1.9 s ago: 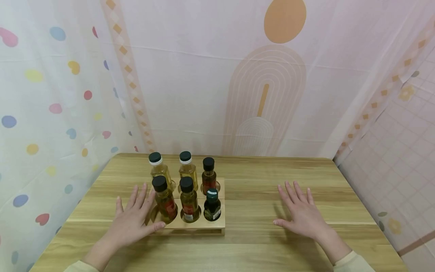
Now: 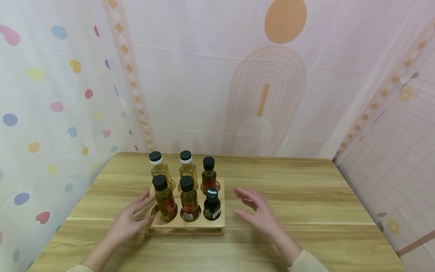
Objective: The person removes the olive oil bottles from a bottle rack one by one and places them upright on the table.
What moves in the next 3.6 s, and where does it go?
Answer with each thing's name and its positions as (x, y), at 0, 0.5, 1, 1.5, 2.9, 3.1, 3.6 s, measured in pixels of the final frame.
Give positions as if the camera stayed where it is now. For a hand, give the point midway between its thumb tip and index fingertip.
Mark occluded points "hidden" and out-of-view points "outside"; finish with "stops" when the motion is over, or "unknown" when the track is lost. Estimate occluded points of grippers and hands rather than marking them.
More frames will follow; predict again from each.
small dark green olive oil bottle: (212, 206) (212, 206) (212, 206) (213, 204) (294, 185) (300, 183) (304, 180)
right hand: (225, 199) (208, 195) (199, 192) (203, 188) (289, 170) (295, 169) (299, 165)

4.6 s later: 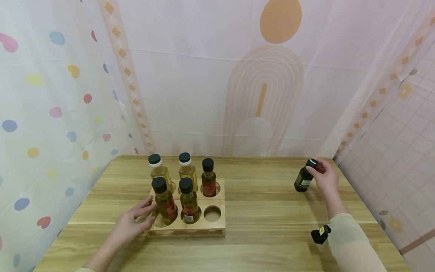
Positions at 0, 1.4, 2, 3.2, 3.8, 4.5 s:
right hand: (300, 162) (283, 176) (248, 183) (194, 193) (178, 186) (174, 186)

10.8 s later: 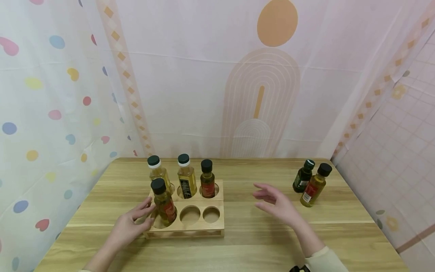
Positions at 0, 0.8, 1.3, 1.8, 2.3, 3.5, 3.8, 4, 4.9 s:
red-label olive oil bottle with black cap: (164, 204) (164, 204) (164, 204) (164, 204) (164, 204) (165, 201) (168, 195) (175, 194) (229, 189)
right hand: (244, 193) (189, 195) (171, 191) (162, 188) (155, 187) (152, 183) (156, 178) (163, 175) (221, 172)

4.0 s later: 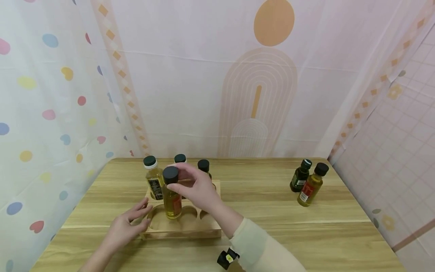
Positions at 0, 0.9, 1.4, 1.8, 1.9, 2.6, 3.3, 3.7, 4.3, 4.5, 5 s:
red-label olive oil bottle with black cap: (172, 195) (226, 189) (253, 194) (277, 198) (281, 199) (312, 201) (320, 203) (323, 203) stops
right hand: (159, 176) (217, 172) (247, 177) (274, 181) (278, 181) (310, 184) (319, 186) (323, 185) (326, 183) (326, 181) (315, 174)

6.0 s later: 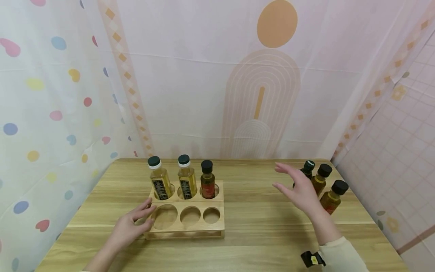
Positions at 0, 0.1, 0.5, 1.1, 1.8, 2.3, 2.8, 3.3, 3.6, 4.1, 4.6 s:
red-label olive oil bottle with black cap: (207, 181) (207, 181) (207, 181) (207, 181) (207, 181) (208, 182) (209, 182) (214, 174) (225, 175) (250, 174) (270, 175)
right hand: (265, 174) (260, 174) (237, 177) (216, 178) (201, 169) (196, 166) (197, 166) (206, 157) (218, 156) (243, 156) (265, 156)

